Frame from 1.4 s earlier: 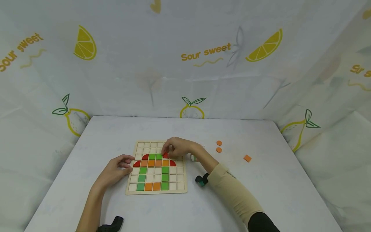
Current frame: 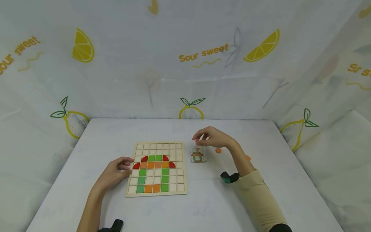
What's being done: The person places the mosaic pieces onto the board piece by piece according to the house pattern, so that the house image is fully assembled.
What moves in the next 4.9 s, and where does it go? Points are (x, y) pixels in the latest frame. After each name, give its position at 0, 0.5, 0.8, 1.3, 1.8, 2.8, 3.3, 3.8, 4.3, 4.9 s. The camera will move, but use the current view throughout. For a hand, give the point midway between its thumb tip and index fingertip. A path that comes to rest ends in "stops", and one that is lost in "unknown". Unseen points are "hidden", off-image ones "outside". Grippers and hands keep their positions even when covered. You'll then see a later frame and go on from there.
orange square mosaic piece: (249, 158) (249, 158) (249, 158) (249, 158) (248, 158) (248, 157) (246, 157) (232, 149) (208, 142) (188, 140)
right hand: (199, 143) (226, 144) (237, 147) (248, 156) (251, 160) (252, 159) (251, 160) (236, 152) (213, 145) (192, 142)

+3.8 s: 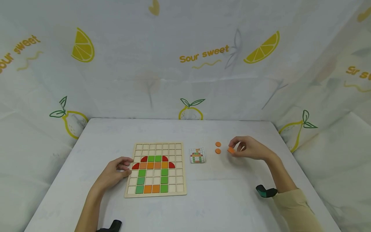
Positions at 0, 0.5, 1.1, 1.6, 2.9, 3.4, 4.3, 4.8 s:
orange square mosaic piece: (231, 150) (208, 143) (188, 140) (169, 146) (159, 152) stops
right hand: (236, 153) (213, 146) (192, 143) (172, 149) (163, 153) (169, 145) (214, 136) (222, 143)

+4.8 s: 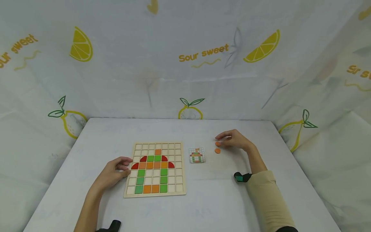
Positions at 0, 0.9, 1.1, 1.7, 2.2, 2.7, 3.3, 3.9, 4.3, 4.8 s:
orange round mosaic piece: (218, 144) (218, 144) (219, 144) (218, 142) (206, 139) (187, 139) (166, 142) (159, 146) stops
right hand: (222, 142) (222, 146) (223, 146) (222, 144) (210, 142) (191, 142) (169, 144) (161, 147) (162, 146) (163, 149)

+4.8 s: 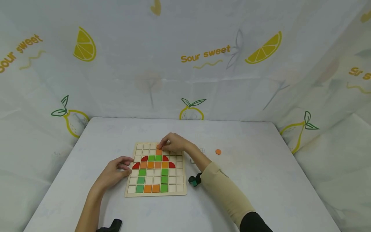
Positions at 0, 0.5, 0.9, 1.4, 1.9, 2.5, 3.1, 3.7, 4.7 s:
orange round mosaic piece: (219, 151) (219, 151) (219, 151) (219, 151) (219, 151) (218, 151) (218, 152) (218, 152) (188, 142)
right hand: (164, 149) (167, 146) (174, 142) (197, 137) (220, 144) (221, 152) (223, 154) (222, 154) (192, 144)

